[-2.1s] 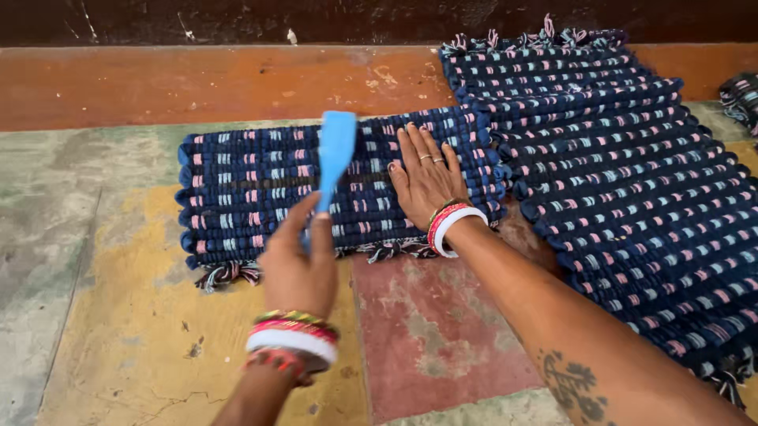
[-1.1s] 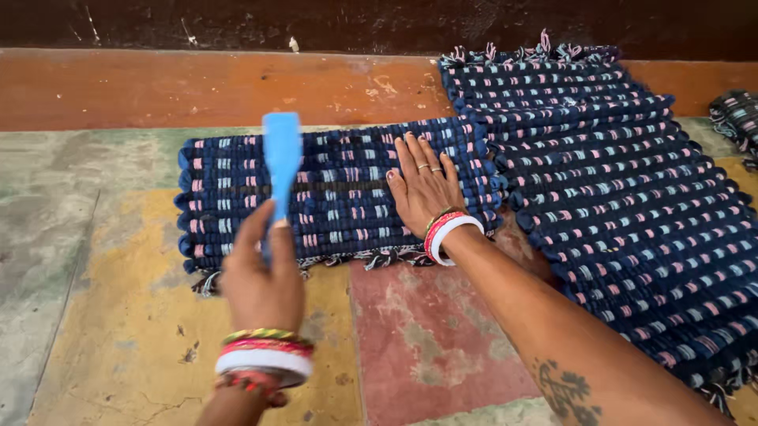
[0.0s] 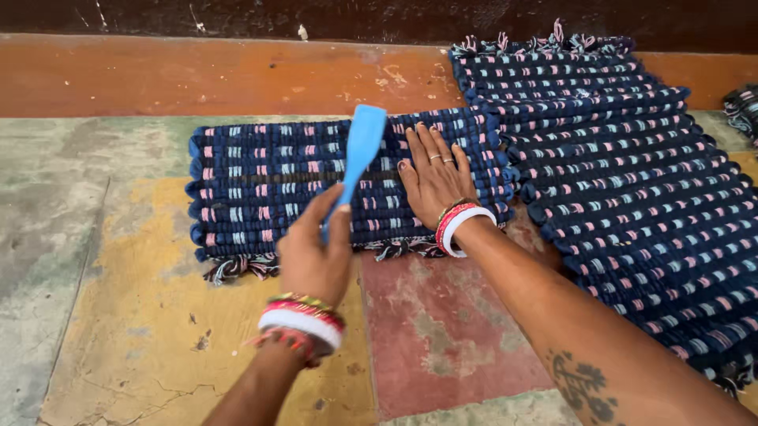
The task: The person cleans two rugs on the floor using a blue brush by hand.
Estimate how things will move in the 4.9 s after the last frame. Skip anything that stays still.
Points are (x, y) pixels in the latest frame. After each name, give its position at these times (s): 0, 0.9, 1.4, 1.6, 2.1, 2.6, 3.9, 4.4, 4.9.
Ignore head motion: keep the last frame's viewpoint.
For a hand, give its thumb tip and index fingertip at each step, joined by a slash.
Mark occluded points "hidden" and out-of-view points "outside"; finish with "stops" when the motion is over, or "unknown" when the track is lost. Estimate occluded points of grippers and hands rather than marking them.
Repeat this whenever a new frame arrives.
blue plastic scrub brush: (354, 173) (278, 178) (369, 172) (326, 176) (395, 174) (321, 164) (293, 176) (313, 182) (376, 179)
left hand: (345, 206)/(339, 186) (267, 214)/(267, 196) (361, 207)/(355, 188) (316, 213)/(309, 194) (380, 208)/(376, 189) (316, 207)/(310, 186) (287, 215)/(281, 194) (298, 217)/(293, 196) (357, 214)/(354, 194)
right hand: (405, 165)/(415, 129) (405, 165)/(415, 129) (408, 167)/(417, 131) (412, 167)/(418, 129) (429, 158)/(446, 122) stops

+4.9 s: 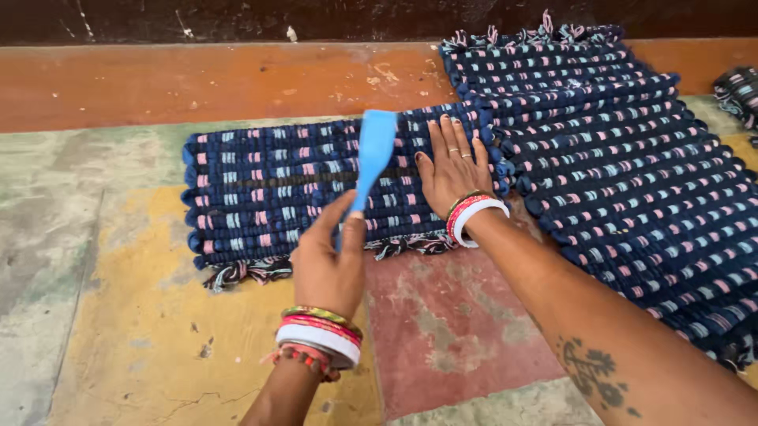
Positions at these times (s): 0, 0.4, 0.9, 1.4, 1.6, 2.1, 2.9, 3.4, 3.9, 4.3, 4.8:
blue plastic scrub brush: (367, 180) (308, 176) (316, 180) (358, 181) (295, 180) (357, 168) (349, 170) (393, 165) (356, 164) (380, 168) (421, 167)
left hand: (350, 216)/(346, 196) (304, 220)/(297, 200) (307, 220)/(301, 199) (350, 220)/(345, 198) (292, 221)/(287, 203) (349, 203)/(343, 185) (344, 214)/(338, 195) (389, 206)/(381, 187) (346, 208)/(336, 188) (377, 204)/(368, 184) (414, 206)/(407, 184)

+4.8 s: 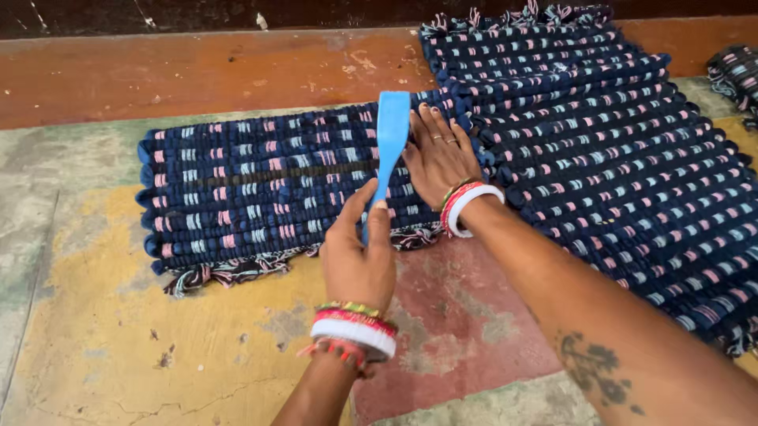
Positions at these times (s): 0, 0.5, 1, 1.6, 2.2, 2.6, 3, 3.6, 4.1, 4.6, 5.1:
blue plastic scrub brush: (387, 163) (320, 167) (323, 174) (275, 175) (247, 181) (175, 198) (225, 184) (266, 176) (176, 188) (190, 200) (259, 184)
left hand: (382, 204)/(375, 182) (317, 210)/(310, 192) (317, 214)/(311, 195) (270, 219)/(260, 197) (240, 226)/(235, 205) (170, 247)/(170, 225) (216, 231)/(209, 208) (257, 222)/(252, 201) (176, 239)/(171, 216) (186, 248)/(180, 225) (251, 233)/(246, 210)
right hand: (408, 148)/(418, 112) (416, 151)/(414, 113) (407, 152)/(413, 113) (365, 157)/(385, 116) (304, 170)/(317, 128) stops

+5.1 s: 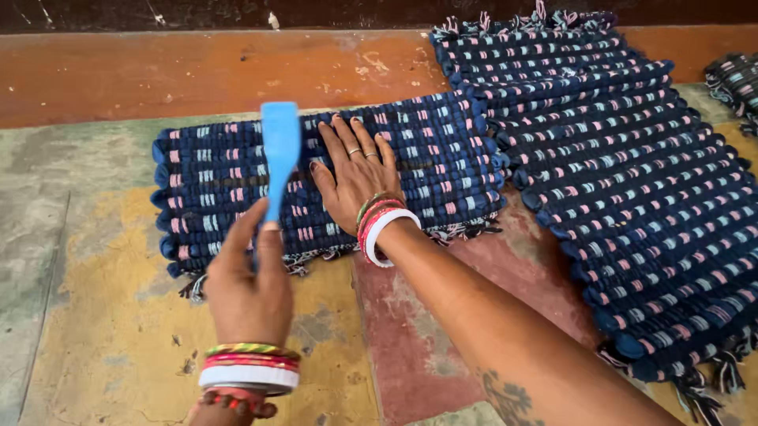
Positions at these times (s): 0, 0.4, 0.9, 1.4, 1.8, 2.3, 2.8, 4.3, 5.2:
blue plastic scrub brush: (278, 180) (181, 192) (232, 185) (268, 182) (226, 191) (287, 189) (360, 167) (387, 160) (336, 168)
left hand: (270, 229)/(264, 207) (182, 242)/(177, 218) (222, 234)/(218, 212) (256, 233)/(251, 209) (226, 238)/(220, 217) (279, 230)/(273, 207) (351, 209)/(346, 185) (380, 199)/(371, 181) (326, 207)/(321, 188)
right hand: (318, 165)/(329, 123) (318, 165)/(327, 122) (319, 165)/(330, 124) (318, 163)/(329, 123) (361, 165)/(364, 125) (374, 165)/(376, 123) (386, 161)/(384, 124) (437, 152)/(443, 114) (436, 151)/(442, 114)

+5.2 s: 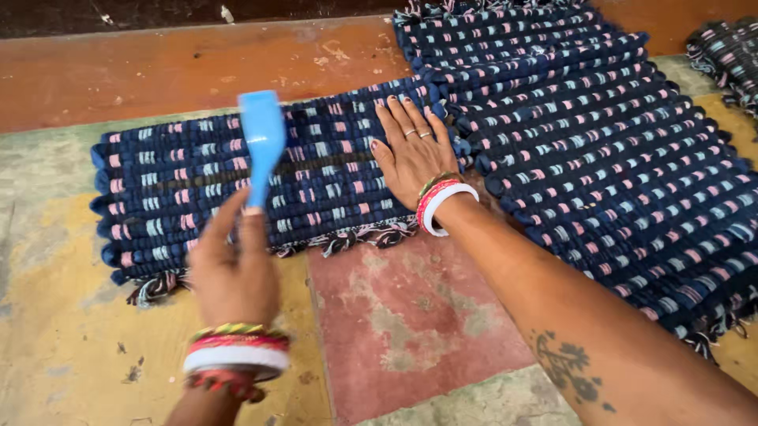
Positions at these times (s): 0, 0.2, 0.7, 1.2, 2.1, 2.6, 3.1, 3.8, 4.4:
blue plastic scrub brush: (262, 169) (240, 169) (293, 159) (351, 140) (289, 161) (342, 139) (366, 130) (315, 146) (338, 155)
left hand: (252, 211)/(249, 191) (239, 212)/(235, 191) (285, 198)/(280, 178) (344, 172)/(338, 154) (280, 201)/(275, 183) (337, 180)/(330, 160) (361, 171)/(352, 151) (319, 183)/(313, 160) (343, 155)/(350, 149)
right hand: (379, 144)/(385, 106) (378, 144)/(383, 104) (379, 144)/(384, 104) (377, 145)/(384, 106) (375, 152)/(381, 110) (389, 153)/(392, 115) (403, 152)/(408, 113) (402, 141)/(406, 114) (373, 189)/(349, 169)

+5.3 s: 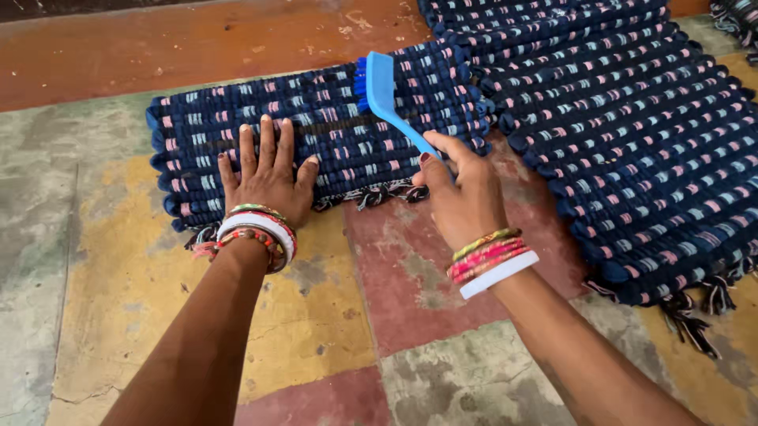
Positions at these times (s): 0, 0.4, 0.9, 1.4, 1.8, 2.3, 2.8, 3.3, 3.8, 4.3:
blue plastic scrub brush: (400, 124) (358, 153) (389, 143) (460, 139) (393, 155) (440, 145) (502, 138) (467, 148) (409, 157) (407, 161)
left hand: (313, 160)/(284, 120) (312, 159)/(282, 121) (312, 159)/(283, 121) (313, 160)/(285, 121) (321, 151)/(286, 118) (316, 158)/(303, 113) stops
right hand: (426, 165)/(422, 143) (394, 190)/(389, 163) (427, 183)/(424, 155) (492, 175)/(490, 151) (429, 192)/(422, 163) (478, 183)/(475, 152) (534, 176)/(531, 153) (499, 188)/(495, 157) (450, 200)/(443, 173) (447, 207)/(440, 173)

